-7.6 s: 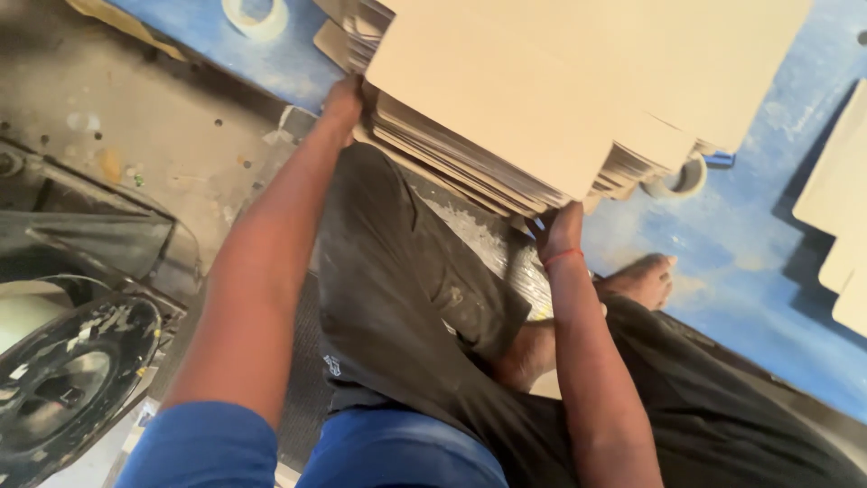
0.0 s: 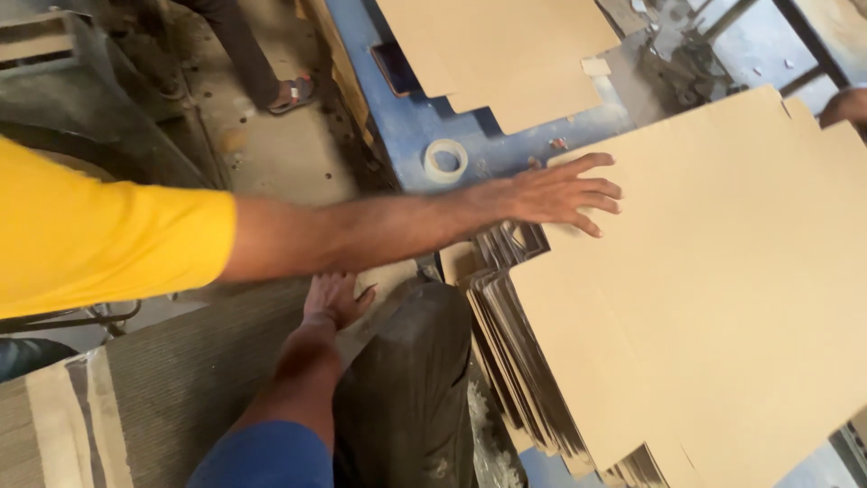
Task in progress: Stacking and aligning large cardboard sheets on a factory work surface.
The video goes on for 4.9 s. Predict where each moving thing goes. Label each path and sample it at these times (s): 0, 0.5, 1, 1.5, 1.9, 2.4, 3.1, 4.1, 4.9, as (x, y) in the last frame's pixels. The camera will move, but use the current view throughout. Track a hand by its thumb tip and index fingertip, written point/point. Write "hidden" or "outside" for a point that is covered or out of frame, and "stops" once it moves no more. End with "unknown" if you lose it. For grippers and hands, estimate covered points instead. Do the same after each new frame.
stack of large die-cut cardboard sheets: (698, 291) (698, 291) (698, 291) (698, 291) (698, 291) (698, 291) (724, 339) (761, 381) (822, 374)
left hand: (373, 290)/(358, 262) (375, 287)/(362, 249) (378, 289)/(370, 252) (383, 288)/(374, 249) (384, 285)/(376, 246) (381, 280)/(369, 243) (503, 241)/(510, 236) (593, 244)/(582, 234) (564, 267)/(566, 236)

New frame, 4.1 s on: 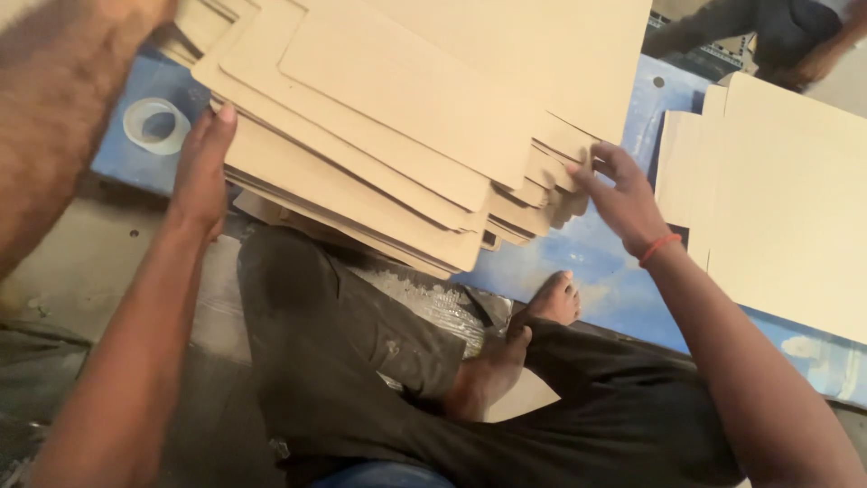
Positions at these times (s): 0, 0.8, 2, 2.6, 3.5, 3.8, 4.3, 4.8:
stack of large die-cut cardboard sheets: (433, 95) (409, 55) (396, 88) (418, 67) (440, 53) (428, 61) (405, 50) (368, 77)
left hand: (227, 108)/(240, 96) (198, 175)/(196, 130) (254, 124)/(159, 105) (235, 46)/outside (240, 2)/outside (223, 34)/outside (214, 33)/outside (163, 11)/(177, 21)
right hand: (576, 167)/(601, 145) (552, 191)/(569, 154) (566, 157)/(576, 154) (595, 146)/(608, 140) (592, 197)/(577, 173) (592, 210)/(571, 179) (554, 191)/(556, 182) (519, 251)/(539, 148)

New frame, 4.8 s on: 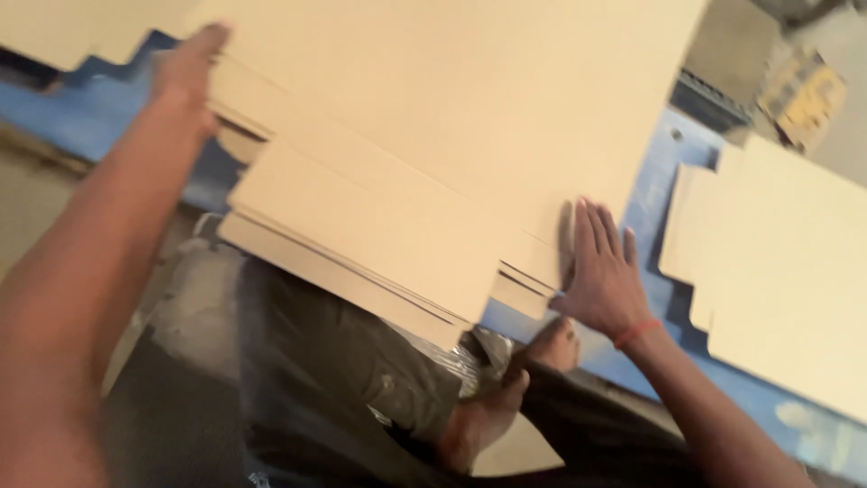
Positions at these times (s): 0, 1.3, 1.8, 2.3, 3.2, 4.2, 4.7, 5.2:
stack of large die-cut cardboard sheets: (440, 129) (423, 97) (434, 100) (473, 121) (476, 136) (472, 136) (472, 136) (468, 131)
left hand: (226, 26)/(235, 35) (248, 24)/(238, 36) (298, 107)/(294, 118) (339, 255)/(363, 153) (334, 228)/(317, 116) (324, 216)/(310, 106) (323, 207)/(305, 81) (326, 202)/(317, 91)
right hand: (552, 299)/(586, 202) (513, 248)/(534, 174) (510, 251)/(532, 179) (452, 304)/(455, 223) (474, 301)/(539, 206) (469, 288)/(522, 199) (479, 279)/(533, 188) (466, 286)/(527, 192)

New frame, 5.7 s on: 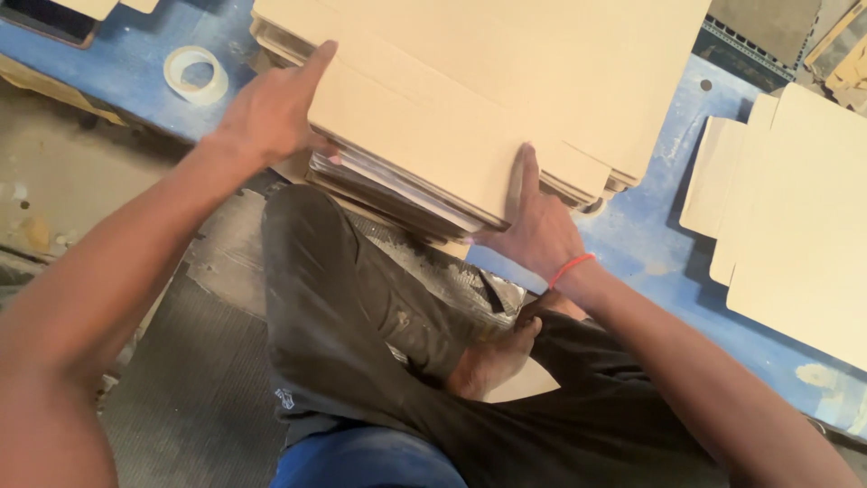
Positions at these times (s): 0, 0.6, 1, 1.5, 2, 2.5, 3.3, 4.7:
stack of large die-cut cardboard sheets: (474, 88) (468, 101) (464, 88) (451, 88) (473, 93) (456, 96) (459, 93) (426, 86)
left hand: (329, 162)/(321, 44) (300, 114)/(323, 36) (326, 154)/(306, 22) (319, 148)/(298, 59) (348, 158)/(312, 63) (332, 60)/(307, 83) (317, 49)/(323, 62) (286, 51)/(317, 68)
right hand: (476, 240)/(542, 144) (474, 239)/(535, 143) (471, 237)/(549, 145) (474, 243)/(496, 200) (498, 225)/(499, 201) (505, 170)/(505, 183) (517, 171)/(515, 187) (489, 186)/(493, 188)

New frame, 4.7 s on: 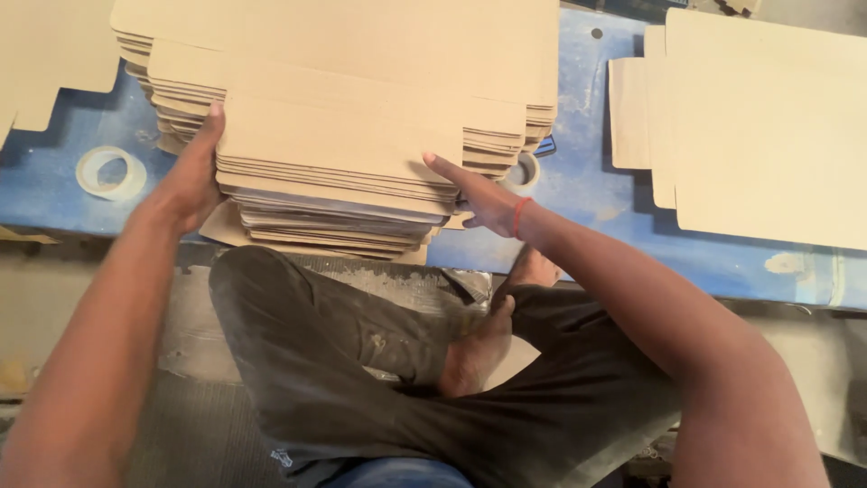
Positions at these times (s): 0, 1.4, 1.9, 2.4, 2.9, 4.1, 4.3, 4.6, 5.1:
stack of large die-cut cardboard sheets: (345, 95) (390, 39) (405, 56) (358, 56) (370, 221) (388, 204) (388, 204) (374, 220) (380, 203)
small bundle of cardboard sheets: hidden hidden hidden hidden (346, 61) (399, 76) (367, 82) (349, 92) (392, 89)
left hand: (210, 104)/(246, 113) (298, 208)/(256, 112) (288, 188)/(258, 106) (266, 202)/(203, 128) (277, 203)/(249, 170) (284, 97)/(248, 111) (259, 110)/(245, 114) (275, 209)/(249, 139) (285, 194)/(225, 138)
right hand: (431, 161)/(441, 167) (451, 235)/(493, 218) (454, 224)/(493, 221) (428, 237)/(455, 210) (446, 246)/(453, 181) (485, 142)/(503, 171) (448, 164)/(457, 162) (443, 244)/(470, 186) (454, 220)/(503, 197)

